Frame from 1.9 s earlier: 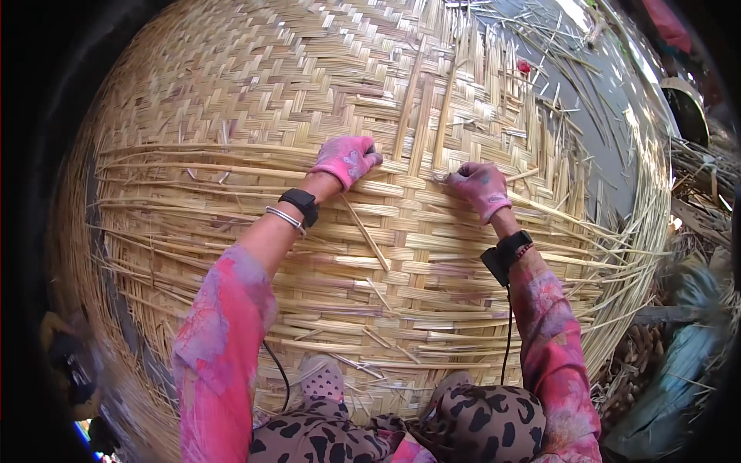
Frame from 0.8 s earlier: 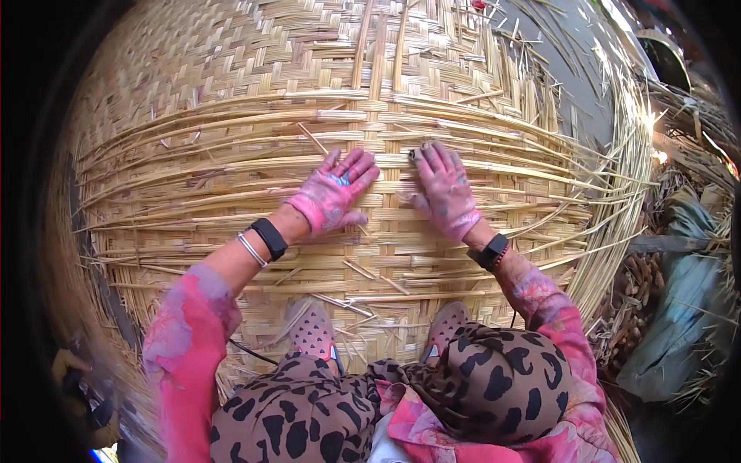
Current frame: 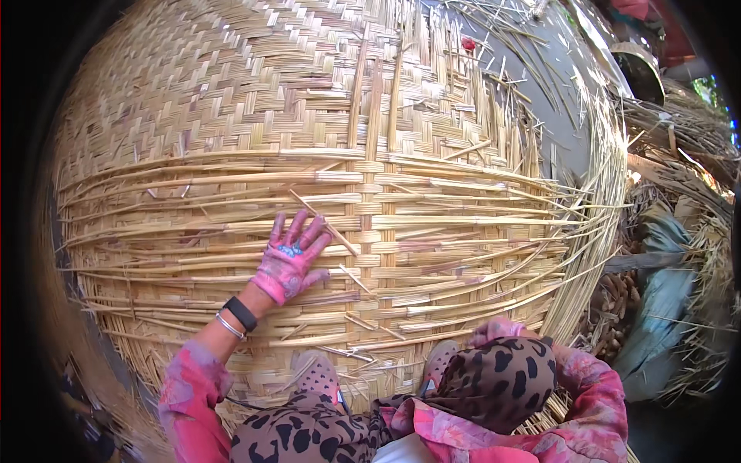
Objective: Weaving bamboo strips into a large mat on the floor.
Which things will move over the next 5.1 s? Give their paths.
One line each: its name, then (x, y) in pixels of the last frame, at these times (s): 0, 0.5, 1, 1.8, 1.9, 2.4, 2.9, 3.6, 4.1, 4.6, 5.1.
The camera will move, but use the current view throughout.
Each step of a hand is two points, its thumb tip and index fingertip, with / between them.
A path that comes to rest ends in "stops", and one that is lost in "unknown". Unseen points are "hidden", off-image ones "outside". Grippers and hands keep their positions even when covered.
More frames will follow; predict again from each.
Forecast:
white stuffed sack: hidden hidden hidden hidden (332, 453) (332, 453) (332, 453) (332, 453) (310, 452) outside (382, 378)
left hand: (321, 275)/(320, 235) (319, 272)/(322, 237) (306, 280)/(306, 249) (296, 291)/(288, 262) (284, 303)/(261, 282) (376, 375)/(368, 378) (376, 376)/(364, 381) (387, 430)/(380, 433) (345, 432)/(357, 443) outside/(406, 460) (377, 405)/(371, 414)
right hand: (471, 338)/(471, 340) (492, 375)/(490, 377) (430, 148)/(429, 146) (456, 78)/(472, 89) (472, 76)/(489, 81) (481, 78)/(486, 85) (446, 94)/(424, 111) (501, 175)/(484, 179) (444, 171)/(437, 189) (482, 219)/(465, 227) (569, 183)/(539, 180)

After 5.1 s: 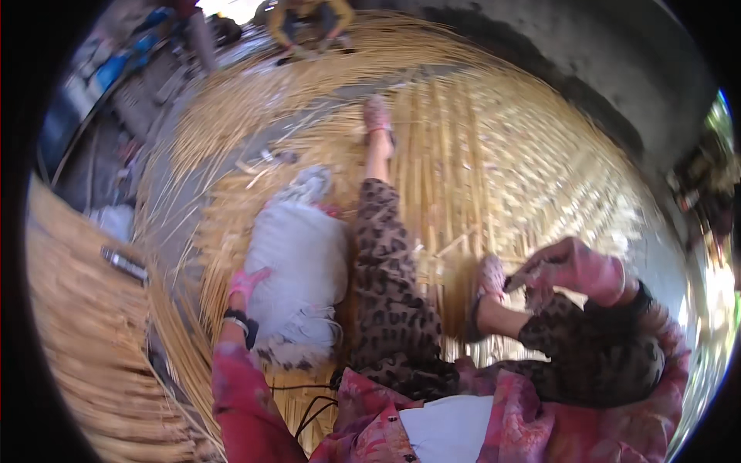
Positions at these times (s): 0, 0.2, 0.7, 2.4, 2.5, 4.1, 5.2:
white stuffed sack: (296, 273) (288, 279) (263, 197) hidden hidden hidden (629, 335)
thin bamboo strip: hidden hidden hidden hidden hidden (393, 210) (436, 212)
left hand: (262, 268)/(248, 265) (246, 270)/(242, 263) (175, 186)/(178, 170) (200, 319)/(201, 320) (195, 340)/(196, 342) (355, 212)/(364, 192) (432, 204)/(430, 200)
right hand: (528, 274)/(518, 279) (556, 264)/(538, 265) (668, 180)/(628, 146) (472, 240)/(463, 235) (476, 235)/(467, 231) (462, 212)/(459, 212) (480, 237)/(477, 226)

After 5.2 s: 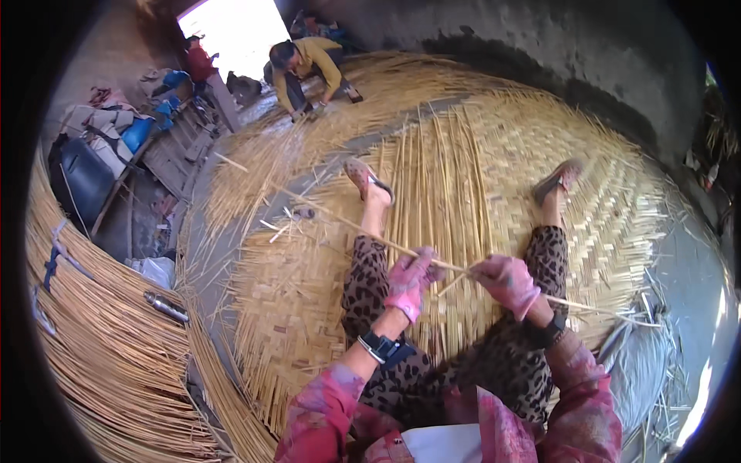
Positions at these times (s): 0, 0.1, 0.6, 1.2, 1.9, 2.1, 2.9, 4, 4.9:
thin bamboo strip: (428, 260) (443, 259) (383, 263) outside hidden hidden hidden hidden hidden
long bamboo strip: hidden hidden hidden hidden outside (244, 462) (277, 339) (415, 249) (441, 245)
left hand: (423, 254)/(424, 250) (417, 254)/(418, 246) (352, 253)/(354, 251) outside outside outside (282, 379)/(276, 376) (394, 246)/(388, 248) (408, 232)/(412, 222)
right hand: (472, 280)/(469, 269) (478, 268)/(479, 268) (491, 279)/(490, 273) (440, 228)/(432, 224) (438, 245)/(434, 244) (436, 247)/(431, 246) (354, 295)/(345, 283) (594, 227)/(595, 208) (490, 265)/(486, 270)

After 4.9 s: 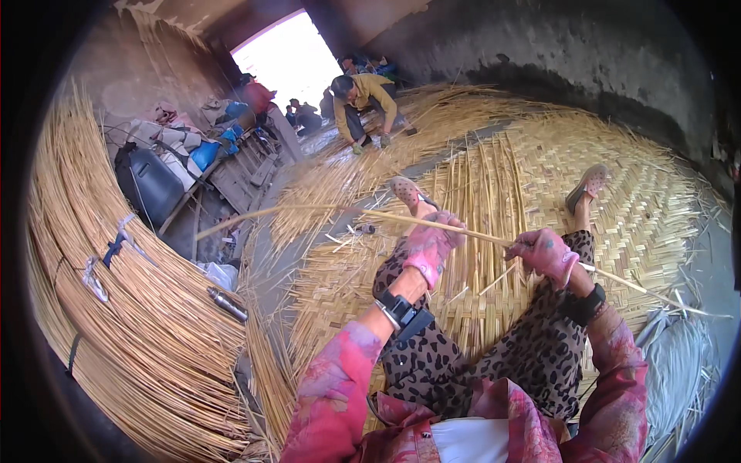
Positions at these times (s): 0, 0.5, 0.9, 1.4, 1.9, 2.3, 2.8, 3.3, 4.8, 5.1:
long bamboo strip: (469, 233) (469, 225) (476, 215) (482, 232) (474, 248) (471, 249) (458, 242) (482, 245) stops
left hand: (442, 223)/(446, 216) (421, 206)/(425, 205) (453, 202)/(454, 204) (461, 225)/(462, 228) (471, 242)/(472, 245) (440, 237)/(439, 235) (412, 238)/(408, 234) (408, 241)/(405, 241) (462, 236)/(469, 240) (446, 236)/(450, 237)
right hand: (510, 248)/(508, 254) (488, 234)/(488, 233) (488, 221)/(489, 222) (490, 233)/(491, 234) (482, 250)/(482, 257) (487, 253)/(487, 256) (532, 249)/(530, 250) (550, 248)/(550, 249) (474, 246)/(476, 241) (510, 223)/(507, 223)

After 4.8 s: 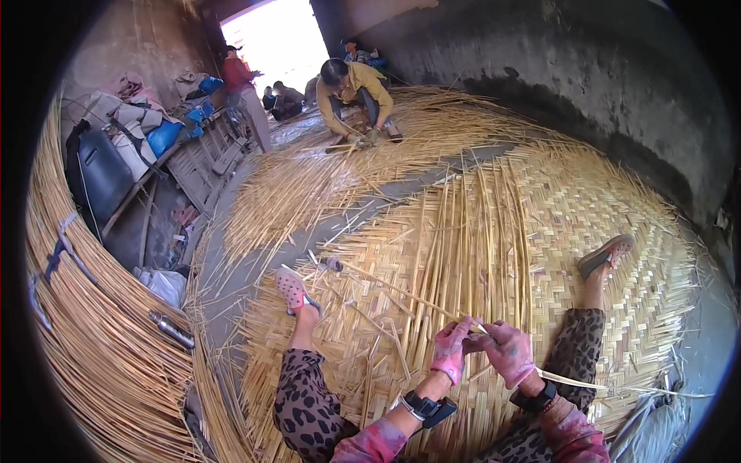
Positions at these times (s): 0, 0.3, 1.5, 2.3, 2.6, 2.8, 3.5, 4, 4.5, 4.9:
long bamboo strip: (482, 330) (479, 334) (493, 340) (433, 319) (420, 333) (408, 334) (420, 419) (456, 428) (541, 377) (561, 335)
left hand: (463, 319)/(469, 322) (439, 311)/(445, 312) (479, 327)/(484, 322) (411, 300)/(414, 298) (476, 329)/(482, 322) (410, 305)/(409, 299) (427, 324)/(435, 316) (382, 307)/(390, 310) (481, 292)/(490, 286) (454, 313)/(455, 311)
right hand: (478, 338)/(480, 329) (527, 311)/(522, 308) (502, 345)/(503, 343) (530, 342)/(533, 339) (510, 342)/(514, 341) (543, 347)/(545, 350) (539, 349)/(552, 343) (601, 334)/(608, 327) (548, 318)/(557, 300) (560, 304)/(563, 299)

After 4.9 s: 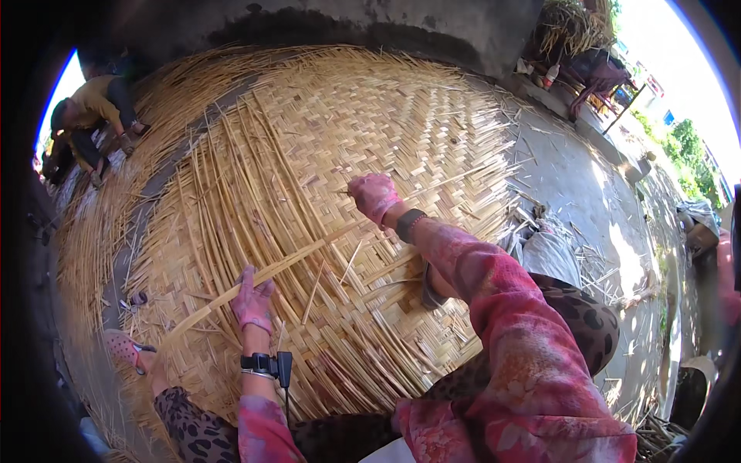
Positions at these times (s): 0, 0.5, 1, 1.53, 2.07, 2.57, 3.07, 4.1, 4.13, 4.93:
long bamboo strip: (336, 235) (285, 264) (351, 283) (351, 283) (351, 283) (351, 283) (351, 283) (351, 283) (351, 283) (309, 286)
left hand: (241, 273)/(243, 270) (268, 274)/(271, 267) (312, 297)/(308, 288) (272, 278)/(269, 273) (283, 263)/(275, 271) (277, 263)/(269, 262) (285, 262)/(279, 270) (273, 245)/(283, 242) (274, 243)/(285, 239) (233, 337)/(240, 336)
right hand: (340, 201)/(341, 195) (295, 257)/(297, 255) (357, 180)/(360, 182) (331, 238)/(333, 243) (329, 250)/(333, 246) (326, 250)/(325, 254) (322, 233)/(318, 236) (317, 257)/(316, 257) (320, 259)/(321, 259) (348, 266)/(350, 265)

